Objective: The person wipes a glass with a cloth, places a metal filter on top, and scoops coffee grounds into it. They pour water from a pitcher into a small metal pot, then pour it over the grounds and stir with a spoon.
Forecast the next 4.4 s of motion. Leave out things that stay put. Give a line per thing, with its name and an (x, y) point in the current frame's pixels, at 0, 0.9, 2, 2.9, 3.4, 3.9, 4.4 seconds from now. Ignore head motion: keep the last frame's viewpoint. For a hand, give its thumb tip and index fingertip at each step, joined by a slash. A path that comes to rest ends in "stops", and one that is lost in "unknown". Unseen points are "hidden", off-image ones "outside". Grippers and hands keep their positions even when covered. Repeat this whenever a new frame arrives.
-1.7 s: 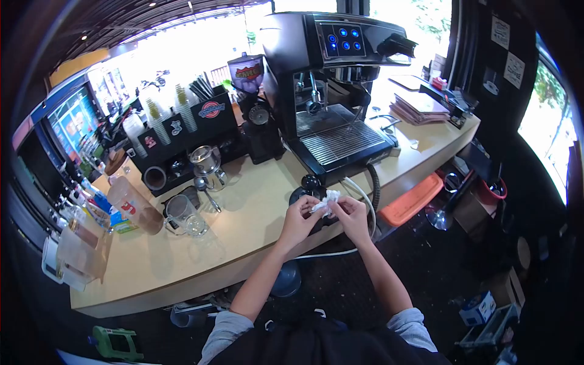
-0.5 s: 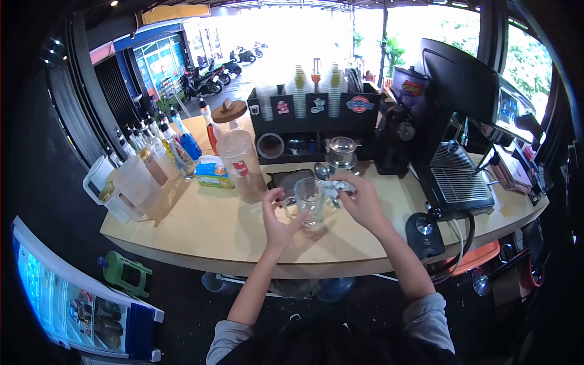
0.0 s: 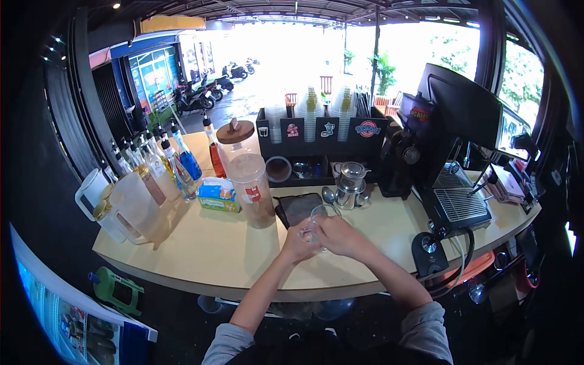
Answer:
crumpled white tissue: (310, 234) (316, 224) (322, 209) (346, 179) (351, 200) (334, 210) (354, 177)
clear glass mug: (322, 224) (317, 228) (310, 230) (322, 225) (325, 229) (333, 231) (328, 229)
left hand: (325, 240)/(320, 215) (325, 244)/(318, 218) (307, 224)/(319, 217) (324, 233)/(317, 218) (319, 233)/(329, 228) (338, 236)/(334, 221) (319, 225)/(336, 218)
right hand: (318, 230)/(316, 226) (321, 232)/(319, 218) (322, 202)/(321, 211) (340, 179)/(334, 180) (350, 198)/(347, 193) (335, 204)/(333, 209) (349, 180)/(342, 184)

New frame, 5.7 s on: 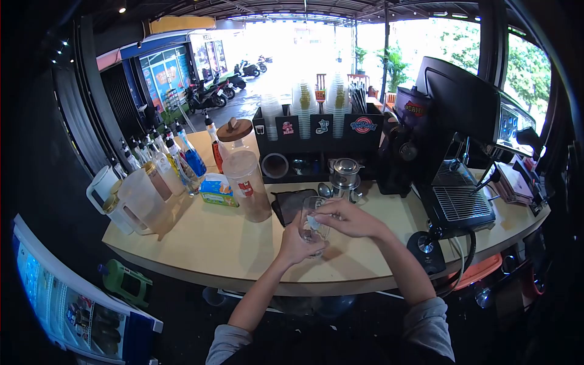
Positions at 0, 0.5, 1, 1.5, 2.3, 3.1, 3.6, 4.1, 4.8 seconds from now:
crumpled white tissue: (313, 222) (341, 217) (333, 217) (315, 222) (306, 205) (304, 205) (309, 208) (319, 204) (333, 209)
clear glass mug: (315, 226) (317, 240) (315, 216) (314, 225) (312, 222) (314, 224) (315, 226) (321, 225) (320, 225)
left hand: (325, 241)/(313, 212) (308, 255)/(332, 225) (331, 230)/(311, 204) (329, 236)/(302, 214) (326, 238)/(299, 216) (327, 235)/(301, 216) (328, 240)/(298, 218) (327, 234)/(311, 212) (330, 232)/(308, 215)
right hand: (317, 216)/(314, 214) (339, 212)/(332, 211) (332, 216)/(332, 199) (331, 217)/(318, 209) (311, 202)/(306, 196) (307, 211)/(301, 204) (319, 206)/(315, 199) (332, 205)/(331, 198) (334, 211)/(339, 215)

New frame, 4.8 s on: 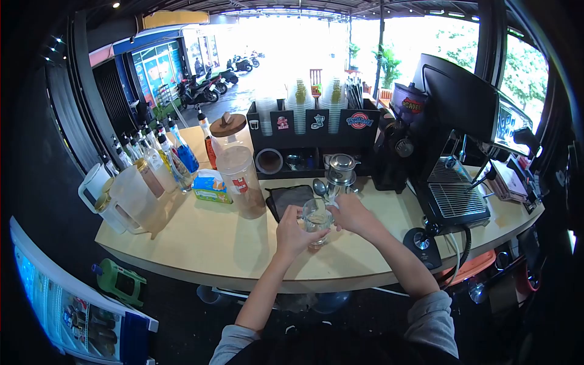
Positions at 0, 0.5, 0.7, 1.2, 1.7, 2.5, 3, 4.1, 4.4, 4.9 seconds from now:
crumpled white tissue: (331, 206) (373, 217) (370, 224) stops
metal coffee drip filter: (341, 168) (341, 168) (341, 168) (342, 168) (339, 164) (318, 203) stops
round metal filter lid: (342, 162) (342, 162) (342, 162) (342, 162) (340, 156) (319, 194) (320, 192) (361, 207) (359, 220) (345, 222)
left hand: (327, 229)/(304, 212) (315, 231)/(304, 205) (314, 229)/(307, 206) (303, 220)/(304, 208) (304, 223)/(304, 209) (303, 227)/(301, 209) (322, 222)/(300, 174) (323, 221)/(309, 186) (320, 218)/(306, 187) (320, 219)/(301, 180)
right hand: (331, 208)/(335, 212) (381, 221)/(379, 212) (362, 198)/(369, 176) (333, 173)/(348, 161) (335, 174)/(340, 152) (323, 218)/(319, 184) (322, 211)/(310, 171) (378, 186)/(356, 190) (364, 197)/(353, 206) (346, 207)/(344, 208)

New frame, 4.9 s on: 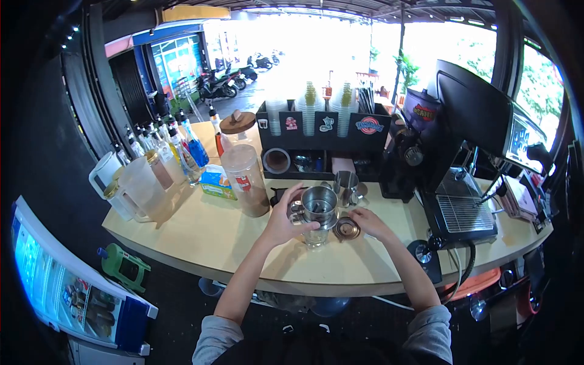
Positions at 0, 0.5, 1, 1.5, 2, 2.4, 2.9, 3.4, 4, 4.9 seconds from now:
clear plastic jar of coffee grounds: (246, 182) (246, 182) (232, 200) (227, 206) (220, 208) (221, 210) (216, 211) (217, 216) (209, 216) (218, 214)
clear plastic jar lid: (240, 158) (240, 158) (229, 174) (221, 178) (219, 181) (217, 180) (215, 183) (214, 185) (214, 184) (226, 183)
left hand: (318, 224)/(302, 182) (253, 193)/(221, 180) (240, 214)/(228, 185) (227, 218)/(223, 187) (219, 219)/(222, 192) (220, 216)/(221, 191) (212, 216)/(218, 194) (219, 213)/(213, 182) (212, 209)/(208, 174) (227, 211)/(212, 177)
right hand: (350, 213)/(348, 213) (324, 178)/(326, 170) (194, 181)/(229, 173) (189, 186)/(213, 175) (188, 190)/(214, 168) (186, 191)/(203, 163) (185, 191)/(198, 165) (183, 194)/(199, 167) (188, 195)/(200, 170) (189, 194)/(220, 169)

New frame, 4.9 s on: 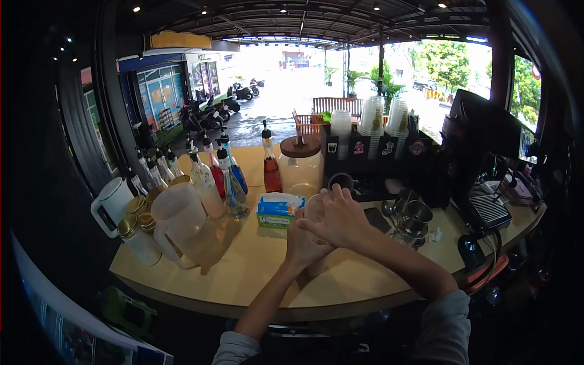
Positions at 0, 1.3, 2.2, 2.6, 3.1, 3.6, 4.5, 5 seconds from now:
clear plastic jar of coffee grounds: (317, 245) (318, 237) (310, 244) (309, 242) (310, 244) (310, 235) (321, 228) (324, 231)
clear plastic jar lid: (321, 209) (317, 205) (308, 211) (309, 215) (306, 213) (344, 186) hidden hidden
left hand: (336, 239)/(314, 203) (328, 241)/(316, 197) (319, 250)/(309, 209) (317, 247)/(305, 205) (319, 248)/(306, 204) (320, 248)/(305, 204) (329, 246)/(305, 208) (332, 249)/(310, 213)
right hand: (300, 224)/(327, 193) (310, 220)/(315, 187) (296, 230)/(310, 198) (337, 223)/(284, 212) (305, 234)/(300, 203) (335, 198)/(342, 173) (323, 230)/(323, 227) (319, 235)/(318, 230)

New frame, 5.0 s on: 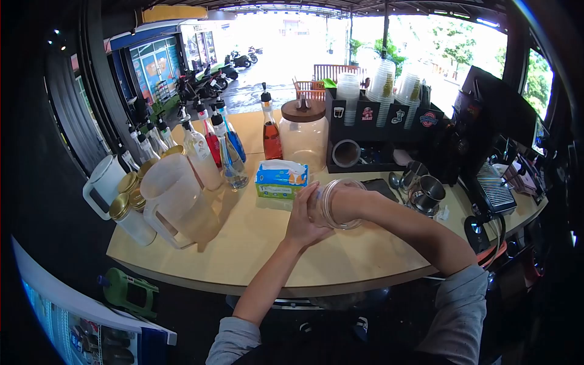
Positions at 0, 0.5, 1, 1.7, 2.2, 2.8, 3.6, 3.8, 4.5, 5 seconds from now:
clear plastic jar of coffee grounds: (330, 204) (331, 205) (326, 203) (328, 198) (327, 195) (337, 185) (332, 183) stops
white plastic scoop: hidden hidden hidden (330, 204) (354, 180) (444, 169) (445, 173) (448, 174) (454, 180) (454, 181)
left hand: (338, 224)/(315, 183) (338, 223)/(317, 183) (338, 223)/(313, 181) (333, 221)/(308, 180) (341, 221)/(312, 184) (363, 203)/(320, 184) (354, 203)/(323, 184) stops
right hand: (324, 207)/(323, 201) (330, 213)/(332, 209) (336, 212)/(335, 208) (352, 196)/(347, 193) (386, 176)/(379, 174) (460, 172)/(453, 166) (457, 181)/(453, 173) (460, 181)/(455, 173) (465, 190)/(460, 181) (465, 193)/(461, 184)

